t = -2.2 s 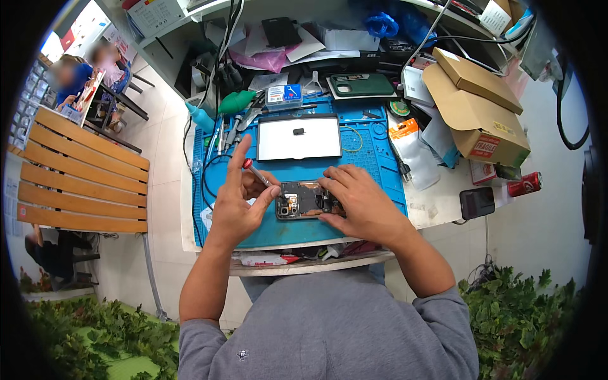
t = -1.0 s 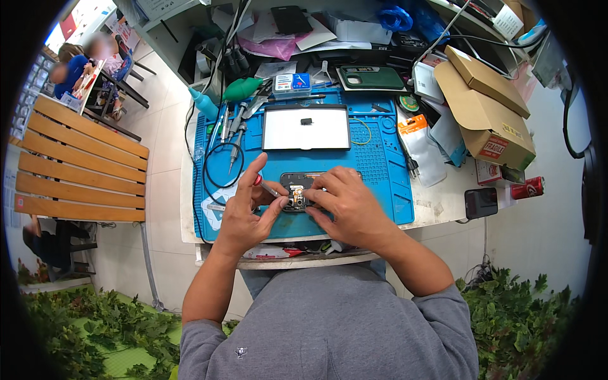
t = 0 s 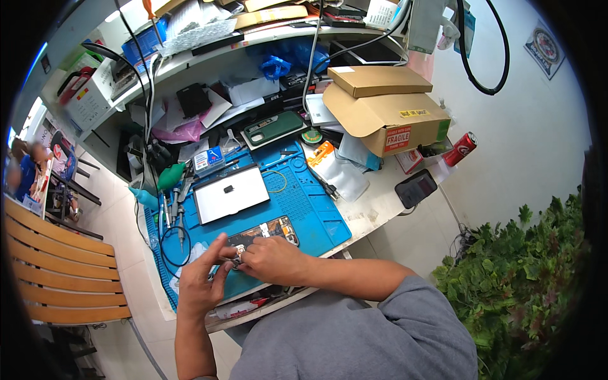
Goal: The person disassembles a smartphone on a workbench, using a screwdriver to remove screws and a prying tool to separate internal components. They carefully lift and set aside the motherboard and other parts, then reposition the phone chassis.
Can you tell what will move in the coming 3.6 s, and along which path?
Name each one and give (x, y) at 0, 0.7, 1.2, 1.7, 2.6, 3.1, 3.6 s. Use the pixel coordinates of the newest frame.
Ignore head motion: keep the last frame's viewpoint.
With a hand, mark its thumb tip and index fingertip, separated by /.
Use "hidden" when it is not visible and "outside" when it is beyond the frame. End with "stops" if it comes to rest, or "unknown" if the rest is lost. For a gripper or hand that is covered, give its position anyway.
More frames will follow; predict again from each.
red-capped precision screwdriver: (226, 258) (226, 256) (228, 255) (227, 251) (199, 191) (195, 188) (198, 234)
left hand: (232, 264)/(226, 236) (236, 258)/(227, 222) (235, 255)/(223, 217) (236, 252)/(220, 216) (207, 188)/(188, 151) (203, 185)/(179, 155) (207, 233)/(177, 202)
right hand: (243, 270)/(251, 261) (256, 262)/(257, 257) (256, 266)/(259, 261) (257, 267)/(259, 262) (228, 201)/(237, 198) (243, 194)/(236, 190) (259, 230)/(252, 215)

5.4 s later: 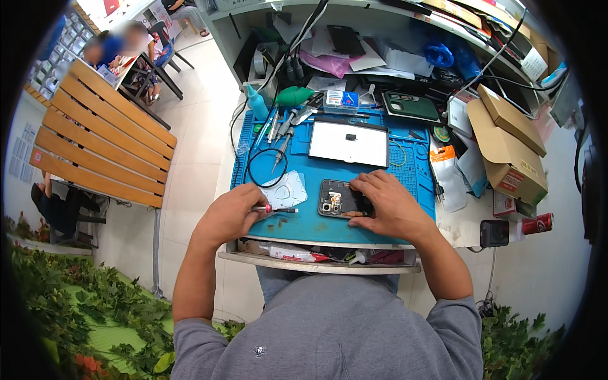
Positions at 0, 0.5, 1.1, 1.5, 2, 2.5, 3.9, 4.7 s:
red-capped precision screwdriver: (264, 208) (255, 125) (255, 190) (249, 193) (179, 64) (191, 10) (276, 179) (276, 131)
translucent phone-shaped plastic sheet: (279, 195) (279, 195) (276, 201) (290, 191) (184, 29) outside hidden hidden
small blue and white card: hidden (297, 186) (297, 186) (297, 186) (297, 186) (297, 186) (297, 186) (290, 150)
left hand: (261, 211)/(263, 200) (267, 128)/(260, 132) (273, 224)/(260, 186) (264, 214)/(258, 198) (188, 51)/(182, 56) (199, 2)/(192, 11) (295, 189)/(266, 142) (287, 147)/(278, 143)
right hand: (353, 225)/(353, 183) (313, 217)/(307, 185) (293, 210)/(283, 177) (295, 190)/(297, 173) (363, 211)/(366, 164) (387, 220)/(393, 187) (385, 222)/(388, 178) (384, 220)/(390, 177)

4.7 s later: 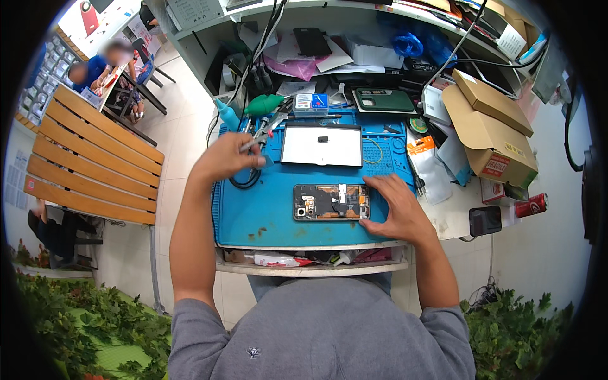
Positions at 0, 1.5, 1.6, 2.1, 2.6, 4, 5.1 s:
red-capped precision screwdriver: (250, 144) (294, 184) (297, 186) (294, 184) (296, 181) (288, 186) (281, 183)
white workbench drawer: (313, 262) (313, 262) (313, 262) (320, 264) (318, 280) (320, 267) (323, 263)
left hand: (262, 158)/(253, 156) (299, 194)/(303, 163) (300, 194)/(306, 164) (304, 190)/(310, 157) (305, 188)/(317, 158) (286, 186)/(299, 158) (278, 179)/(285, 147)
right hand: (366, 222)/(368, 178) (365, 224)/(367, 181) (368, 223)/(370, 182) (342, 280)/(342, 271) (337, 308)/(341, 304) (325, 283)/(335, 276) (332, 286)/(343, 281)

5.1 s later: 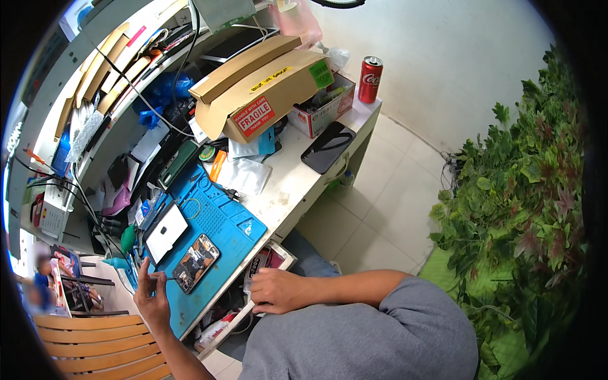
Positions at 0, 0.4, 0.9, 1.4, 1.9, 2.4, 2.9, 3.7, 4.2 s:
red-capped precision screwdriver: (163, 278) (162, 280) (157, 277) (157, 269) (162, 274) (146, 285) (158, 296) (156, 272) (157, 272)
left hand: (161, 277)/(144, 257) (160, 277)/(143, 257) (156, 278)/(139, 258) (164, 272)/(144, 250) (174, 272)/(144, 254) (152, 282)/(123, 274) (170, 296)/(142, 284) (167, 270)/(139, 256) (168, 271)/(141, 258)
right hand: (259, 313)/(263, 303) (259, 314)/(263, 304) (258, 315)/(258, 305) (250, 304)/(250, 294) (201, 272)/(193, 265) (197, 272)/(185, 260) (217, 256)/(205, 241) (220, 269)/(192, 238) (221, 268)/(191, 238)

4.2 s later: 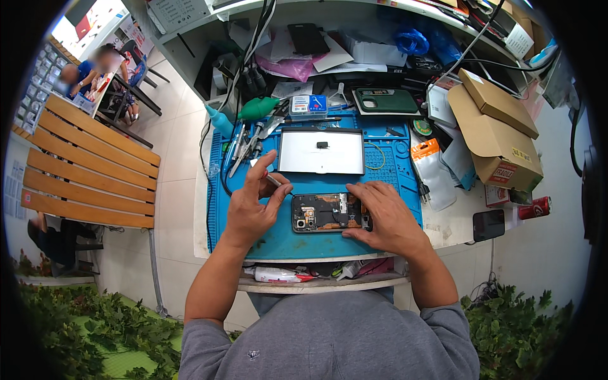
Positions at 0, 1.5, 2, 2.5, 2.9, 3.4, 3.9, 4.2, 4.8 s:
red-capped precision screwdriver: (276, 181) (287, 182) stops
left hand: (288, 189)/(272, 152) (292, 190)/(305, 159) (292, 192)/(303, 154) (287, 191)/(296, 150) (287, 193)/(294, 152) (296, 195)/(309, 159) (292, 190)/(302, 148) stops
right hand: (347, 235)/(349, 185) (347, 234)/(351, 189) (348, 235)/(351, 189) (345, 275)/(336, 224) outside (402, 371)/(335, 363) (362, 348)/(330, 330) (359, 347)/(329, 331) (339, 274)/(333, 259)

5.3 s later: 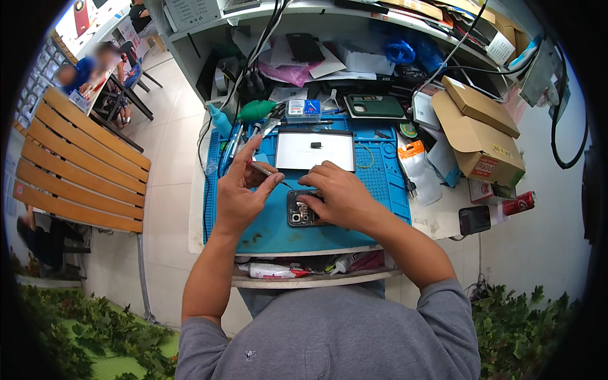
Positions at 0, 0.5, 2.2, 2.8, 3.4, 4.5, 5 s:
red-capped precision screwdriver: (269, 174) (271, 182) (280, 192) (287, 192) (288, 193) (257, 166) (276, 199)
left hand: (280, 179)/(259, 137) (283, 186)/(265, 144) (291, 200)/(283, 158) (292, 200)/(304, 164) (291, 201)/(304, 165) (275, 169)/(253, 132) (285, 201)/(276, 162)
right hand: (303, 199)/(303, 186) (318, 149)/(317, 139) (356, 201)/(350, 191) (356, 201)/(349, 189) (360, 194)/(354, 185) (311, 156)/(316, 151) (344, 174)/(343, 169)

